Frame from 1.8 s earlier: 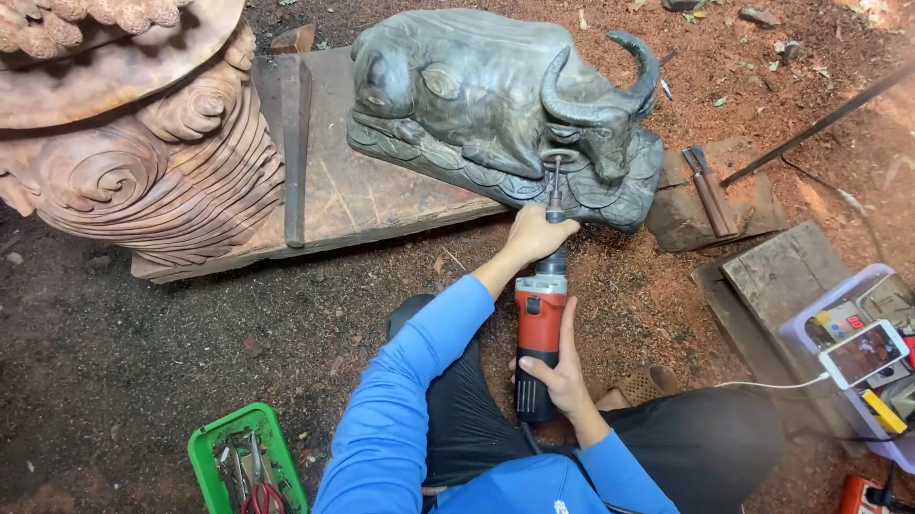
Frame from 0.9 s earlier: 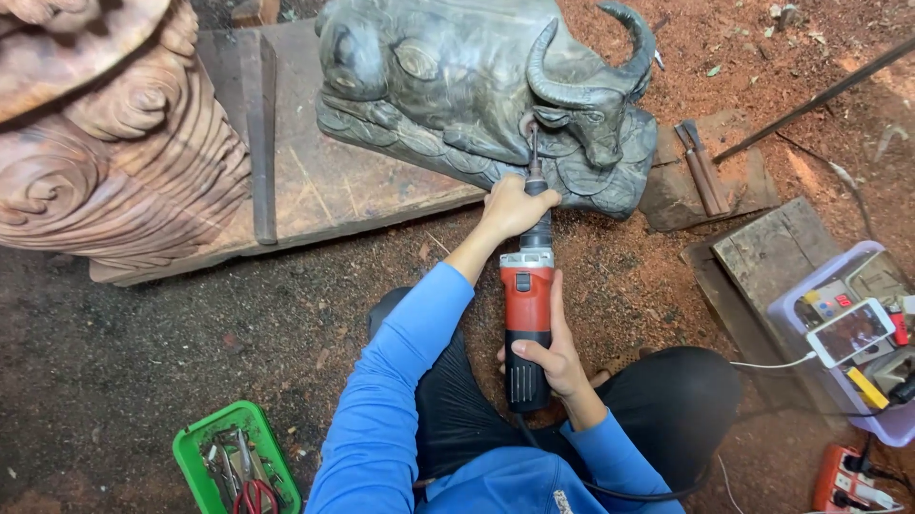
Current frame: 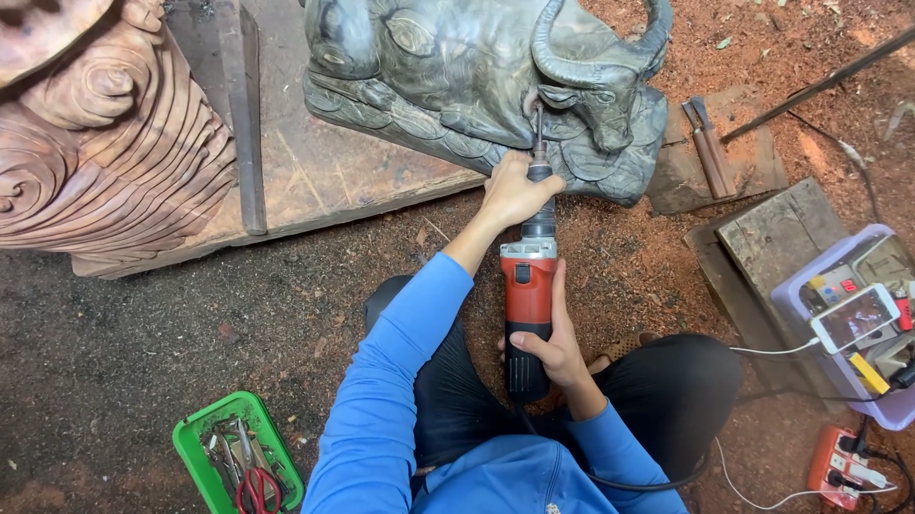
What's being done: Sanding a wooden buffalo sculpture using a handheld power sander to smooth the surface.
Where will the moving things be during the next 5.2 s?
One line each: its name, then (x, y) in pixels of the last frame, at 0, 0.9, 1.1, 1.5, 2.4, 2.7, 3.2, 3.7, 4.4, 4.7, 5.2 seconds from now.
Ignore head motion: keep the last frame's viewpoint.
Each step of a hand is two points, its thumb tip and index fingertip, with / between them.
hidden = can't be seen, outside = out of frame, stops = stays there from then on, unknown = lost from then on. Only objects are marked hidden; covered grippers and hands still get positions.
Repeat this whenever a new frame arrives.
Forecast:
red and black power sander: (529, 274) (536, 280) (532, 282) (546, 283) (533, 296) (529, 291) (525, 270) (528, 262) stops
left hand: (566, 184)/(539, 168) (561, 186)/(551, 174) (553, 188)/(547, 170) (574, 192)/(549, 175) (551, 204)/(543, 205) (561, 201)/(550, 195) (565, 187)/(550, 188) (565, 171)/(554, 179) (559, 166)/(539, 179) (561, 163)/(542, 177) (560, 167)/(540, 186)
right hand: (512, 336)/(565, 260) (524, 340)/(572, 258) (524, 346)/(565, 263) (533, 344)/(581, 265) (524, 356)/(566, 278) (515, 345)/(566, 272) (506, 326)/(560, 257) (501, 321)/(564, 247) (508, 314)/(565, 246) stops

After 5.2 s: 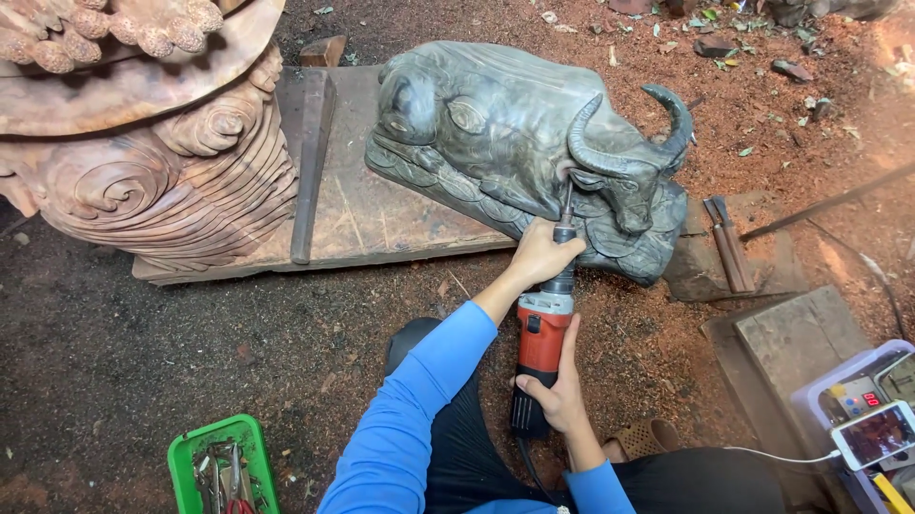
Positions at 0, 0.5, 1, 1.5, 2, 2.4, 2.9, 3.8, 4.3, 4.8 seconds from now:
left hand: (580, 242)/(560, 257) (581, 238)/(564, 249) (579, 239)/(574, 240) (573, 232)/(568, 235) (582, 246)/(575, 249) (580, 240)/(574, 245) (581, 241)/(576, 245) (580, 257)/(570, 246) (556, 239)/(566, 235) (585, 249)/(578, 240)
right hand: (521, 376)/(580, 315) (521, 371)/(580, 308) (517, 368)/(579, 304) (515, 359)/(574, 295) (516, 372)/(578, 310) (519, 369)/(580, 307) (517, 367)/(579, 304) (516, 380)/(577, 318) (521, 387)/(562, 310) (516, 382)/(573, 321)

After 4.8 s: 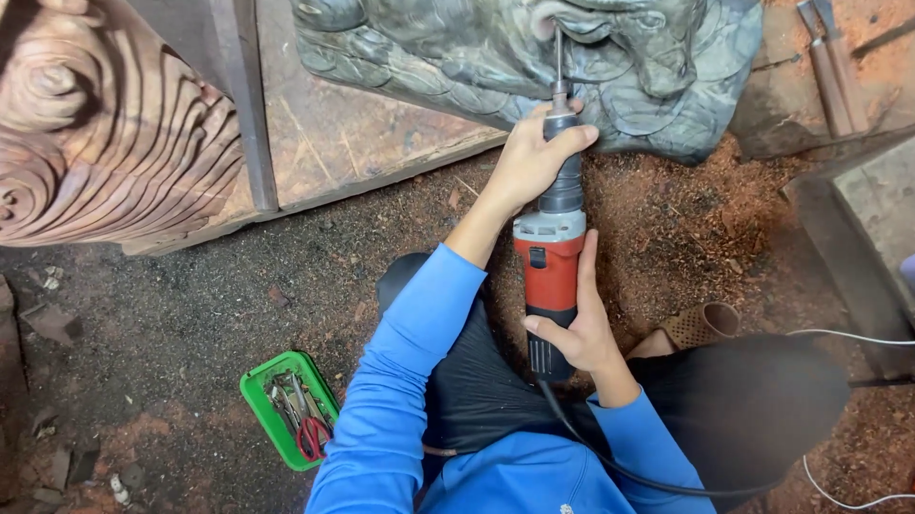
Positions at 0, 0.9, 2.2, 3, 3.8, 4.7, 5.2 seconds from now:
red and black power sander: (550, 256) (555, 249) (609, 261) (607, 283) (583, 252) (577, 266) (569, 261)
left hand: (597, 132)/(591, 118) (589, 140)/(587, 135) (645, 147)/(636, 163) (643, 172)/(633, 184) (613, 137)/(599, 154) (606, 148)/(581, 137) (594, 147)/(576, 133)
right hand: (520, 317)/(588, 234) (538, 314)/(590, 234) (586, 335)/(645, 236) (588, 357)/(648, 260) (570, 332)/(622, 229) (568, 346)/(617, 239) (545, 335)/(604, 236)

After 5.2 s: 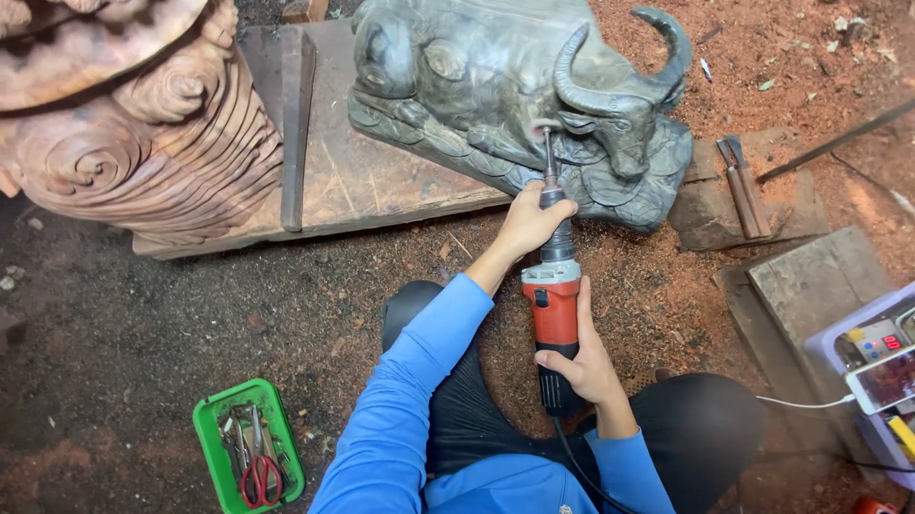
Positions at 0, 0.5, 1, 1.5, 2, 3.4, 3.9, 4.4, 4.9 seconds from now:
red and black power sander: (552, 296) (536, 272) (543, 257) (541, 247) (555, 275) (519, 220) (537, 272) (571, 332) (676, 302)
left hand: (577, 209)/(562, 200) (553, 172)/(560, 180) (563, 157)/(563, 172) (558, 145)/(559, 162) (577, 170)/(591, 141) (570, 116)/(582, 122) (584, 170)/(604, 138) (602, 226)/(599, 191) (659, 205)/(651, 198)
right hand: (531, 353)/(581, 277) (515, 329)/(567, 248) (521, 315)/(577, 231) (525, 304)/(578, 218) (533, 333)/(597, 255) (482, 285)/(561, 212) (498, 339)/(582, 265) (560, 398)/(615, 314) (668, 350)/(709, 269)

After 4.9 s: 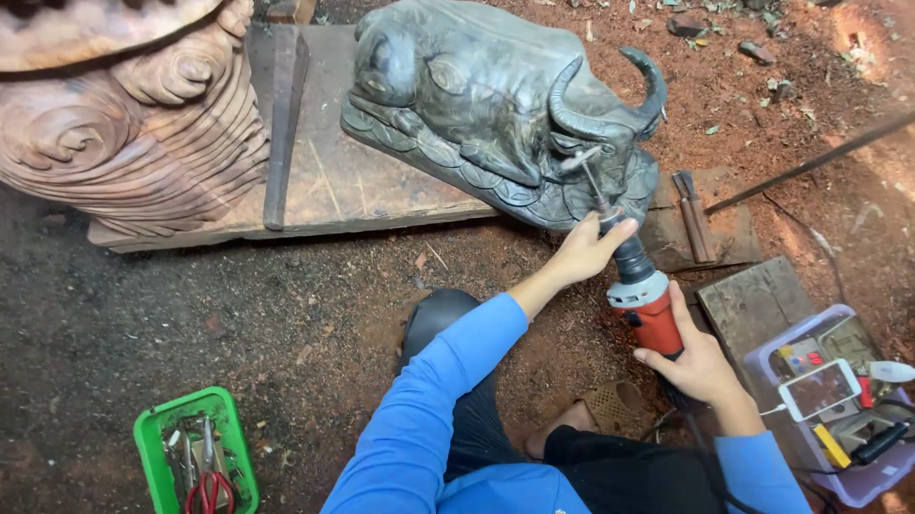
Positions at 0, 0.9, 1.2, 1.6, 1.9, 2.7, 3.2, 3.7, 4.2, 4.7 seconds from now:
red and black power sander: (645, 310) (638, 345) (642, 343) (635, 344) (637, 341) (630, 349) (693, 344) (674, 306) (695, 305) (689, 317)
left hand: (635, 220)/(626, 215) (630, 250)/(629, 269) (630, 249)/(623, 262) (614, 247)/(616, 236) (613, 247)/(615, 264) (616, 243)/(628, 249) (655, 232)/(669, 244) (622, 207)/(669, 236) (624, 221)/(673, 239) (632, 230)/(677, 250)
right hand: (636, 355)/(672, 282) (626, 394)/(680, 321) (629, 398)/(682, 324) (622, 392)/(657, 325) (636, 390)/(660, 320) (709, 392)/(660, 342) (747, 382)/(776, 333) (624, 322)/(693, 272) (667, 324)/(728, 286) (656, 329)/(719, 297)

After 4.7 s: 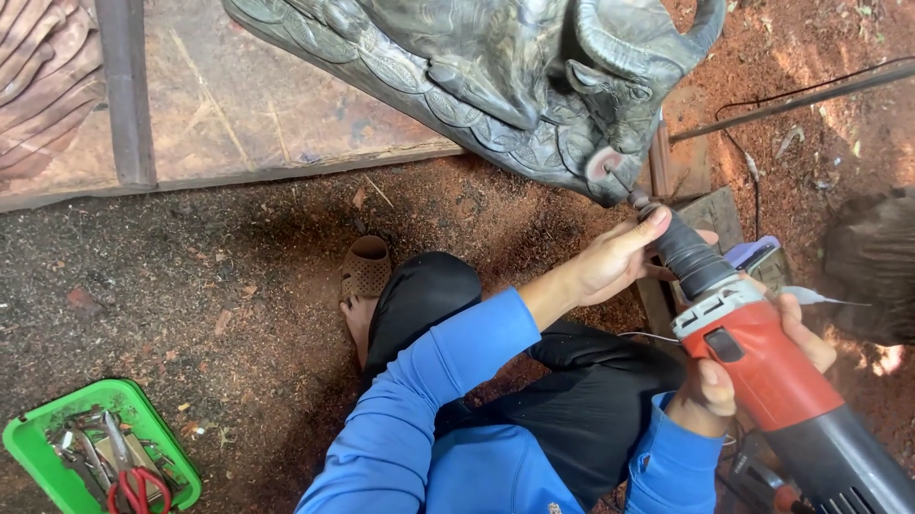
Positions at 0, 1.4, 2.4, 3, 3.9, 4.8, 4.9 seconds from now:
red and black power sander: (738, 336) (673, 305) (611, 271) (635, 272) (670, 256) (605, 264) (613, 263)
left hand: (665, 212)/(708, 235) (638, 182)/(647, 168) (609, 130)/(632, 158) (621, 139)/(636, 163) (640, 136)/(625, 162) (626, 130)/(627, 169) (632, 130)/(633, 173)
right hand: (712, 361)/(791, 327) (678, 289)/(718, 254) (627, 264)/(654, 235) (642, 275)/(654, 254) (649, 269)/(665, 232) (615, 348)/(642, 268) (621, 345)/(653, 259)

